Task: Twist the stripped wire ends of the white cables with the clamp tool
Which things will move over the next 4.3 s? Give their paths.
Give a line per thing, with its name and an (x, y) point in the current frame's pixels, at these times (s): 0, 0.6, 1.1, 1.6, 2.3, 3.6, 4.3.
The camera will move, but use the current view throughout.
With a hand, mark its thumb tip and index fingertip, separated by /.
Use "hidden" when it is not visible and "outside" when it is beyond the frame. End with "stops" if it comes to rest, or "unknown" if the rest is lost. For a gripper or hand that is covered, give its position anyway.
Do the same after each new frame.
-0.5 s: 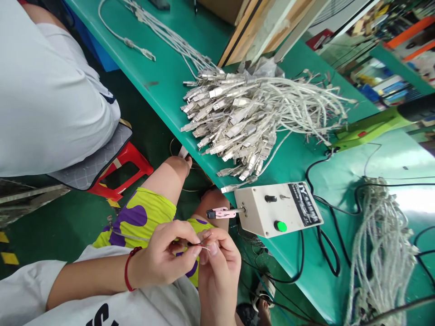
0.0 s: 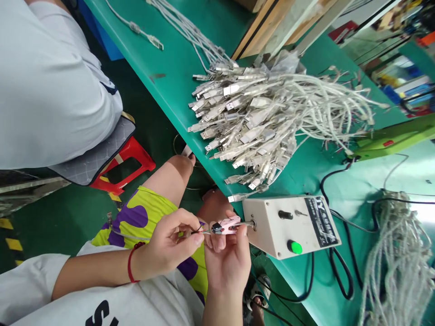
white cable with stripped wire ends: (189, 234) (191, 229) (191, 229) (185, 237) (189, 243) (196, 259) (188, 238)
left hand: (202, 234)/(199, 234) (204, 229)/(201, 230) (204, 229)/(201, 229) (193, 237)/(192, 238) (199, 246)/(197, 246) (205, 264)/(206, 261) (202, 241)/(200, 241)
right hand: (246, 222)/(225, 218) (246, 220)/(228, 220) (253, 231)/(213, 206) (213, 243)/(198, 236) (224, 239)/(203, 242) unknown

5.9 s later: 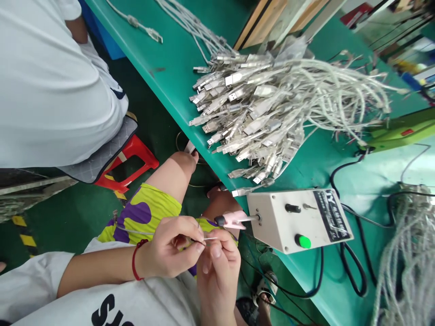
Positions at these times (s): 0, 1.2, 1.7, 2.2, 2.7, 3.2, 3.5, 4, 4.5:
white cable with stripped wire ends: (192, 240) (189, 228) (195, 225) (189, 227) (192, 254) (192, 245) (192, 227) stops
left hand: (203, 243)/(201, 242) (201, 226)/(198, 229) (210, 223)/(205, 224) (204, 231)/(200, 230) (206, 260)/(206, 261) (205, 246)/(205, 251) (202, 225)/(204, 229) (208, 222)/(208, 227) (205, 225)/(206, 229)
right hand: (215, 239)/(205, 237) (247, 219)/(229, 210) (246, 220)/(228, 211) (228, 231)/(215, 221) (212, 244)/(206, 246) (236, 225)/(219, 213) (251, 221)/(225, 205) (246, 221)/(226, 207) (236, 228)/(215, 209)

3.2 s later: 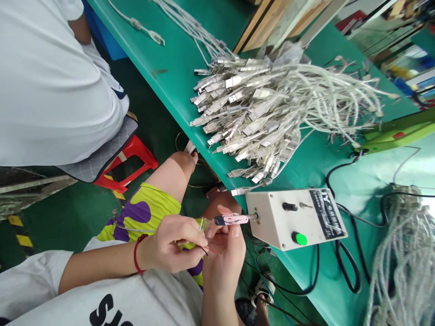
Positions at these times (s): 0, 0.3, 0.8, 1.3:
white cable with stripped wire ends: (193, 243) (193, 225) stops
left hand: (206, 243)/(206, 248) (203, 223)/(204, 226) (208, 221)/(209, 224) (205, 223)/(206, 227)
right hand: (236, 223)/(219, 211) (250, 219)/(225, 204) (246, 219)/(226, 206) (235, 227)/(215, 208)

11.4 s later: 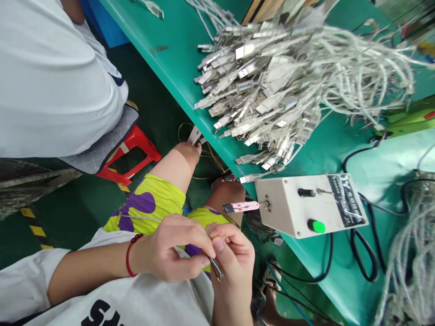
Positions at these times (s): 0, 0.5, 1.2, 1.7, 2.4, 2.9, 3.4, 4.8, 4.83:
white cable with stripped wire ends: (204, 253) (199, 230) (198, 212) (202, 211) (199, 228) (199, 236) (201, 231) stops
left hand: (210, 253)/(213, 257) (209, 234)/(211, 235) (206, 212)/(209, 215) (213, 212)/(214, 214) (208, 230)/(208, 229) (206, 241)/(206, 242) (208, 236)/(207, 233) (214, 239)/(213, 236) (214, 240)/(212, 237)
right hand: (214, 236)/(211, 237) (214, 236)/(217, 233) (256, 209)/(237, 197) (254, 212)/(237, 197) (213, 225)/(210, 221) (210, 226)/(205, 227) (211, 236)/(212, 234) (216, 244)/(210, 237) (215, 245)/(210, 238)

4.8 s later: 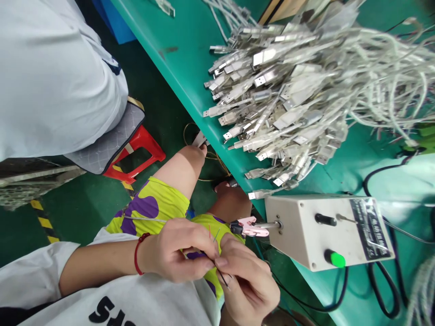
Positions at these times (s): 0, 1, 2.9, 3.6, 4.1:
white cable with stripped wire ends: (203, 252) (201, 251) (203, 250) (202, 247) (199, 230)
left hand: (217, 265)/(216, 260) (217, 267)/(215, 258) (215, 260)/(214, 258) (215, 258)/(212, 253) (213, 234)/(212, 234)

